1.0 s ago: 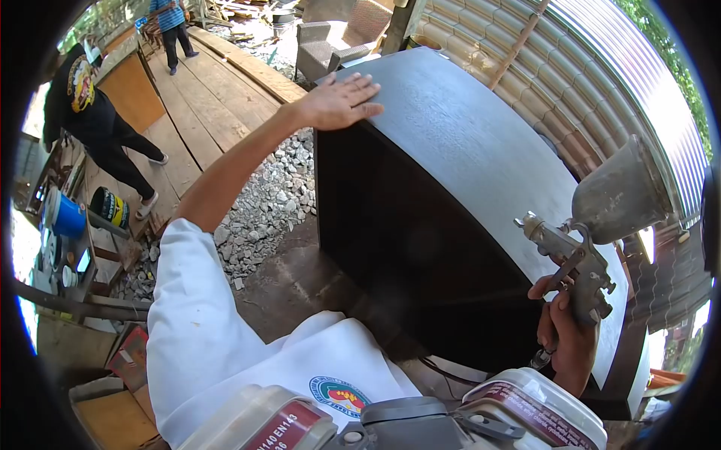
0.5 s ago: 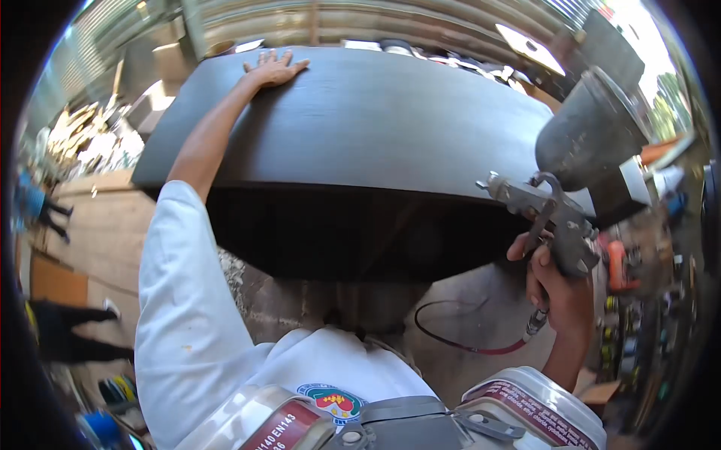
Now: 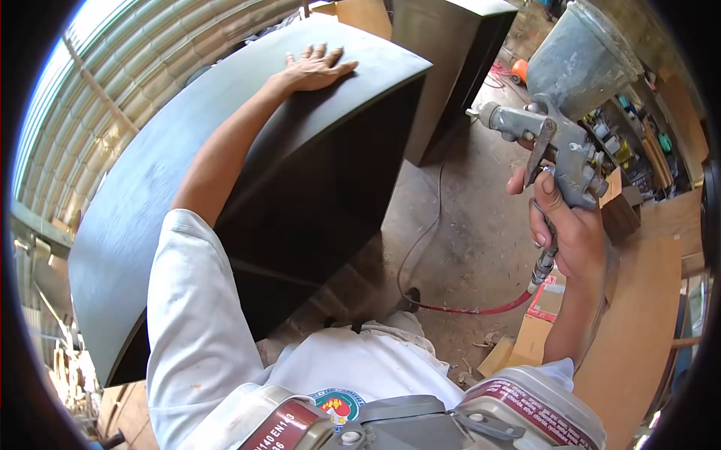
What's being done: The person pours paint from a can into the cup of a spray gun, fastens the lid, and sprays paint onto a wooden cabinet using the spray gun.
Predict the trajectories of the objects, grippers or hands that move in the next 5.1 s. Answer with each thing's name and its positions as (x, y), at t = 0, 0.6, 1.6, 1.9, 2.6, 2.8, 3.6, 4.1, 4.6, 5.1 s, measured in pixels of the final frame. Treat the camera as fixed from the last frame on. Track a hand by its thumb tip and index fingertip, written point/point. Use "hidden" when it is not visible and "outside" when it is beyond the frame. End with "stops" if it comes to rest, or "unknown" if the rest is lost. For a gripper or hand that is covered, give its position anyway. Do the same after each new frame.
grey metal spray gun with paint cup and red hose: (560, 129) (580, 104) (548, 9) (532, 3) (545, 13) (542, 11) (554, 15) (556, 12) (544, 6) (538, 3)
left hand: (346, 70)/(346, 56) (370, 53)/(359, 36) outside (468, 7)/outside (459, 4)/outside (493, 18)/(478, 7) (476, 8)/(465, 1) (501, 10)/(493, 4) (506, 7)/(502, 6) (504, 5)/(499, 2)
right hand: (544, 171)/(523, 172) (578, 119)/(569, 128) (548, 15)/(545, 21) (534, 8)/(531, 15) (550, 19)/(545, 24) (547, 17)/(543, 23) (555, 18)/(553, 24) (556, 15)/(555, 21) (543, 8)/(544, 14) (539, 6)/(539, 12)

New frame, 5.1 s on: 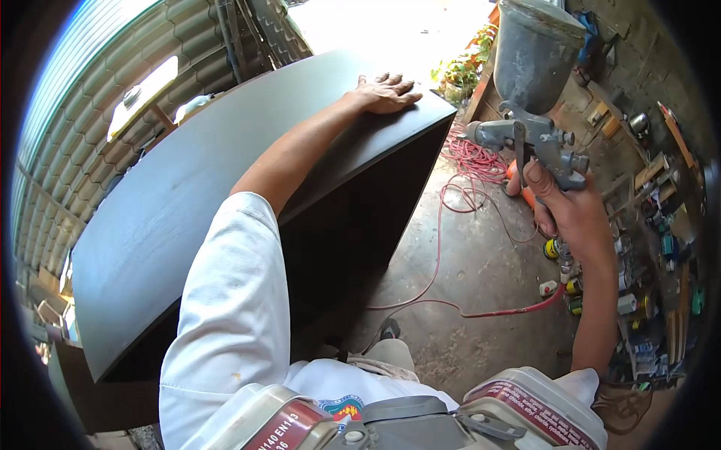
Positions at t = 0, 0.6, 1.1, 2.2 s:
grey metal spray gun with paint cup and red hose: (535, 126) (336, 79) (102, 188) (524, 113)
left hand: (417, 101)/(413, 86) (129, 215)/(122, 203) (82, 283)/(72, 286) (359, 58)/(338, 48)
right hand: (527, 162)/(523, 186) (354, 121)/(348, 125) (115, 234)/(130, 220) (518, 132)/(515, 142)

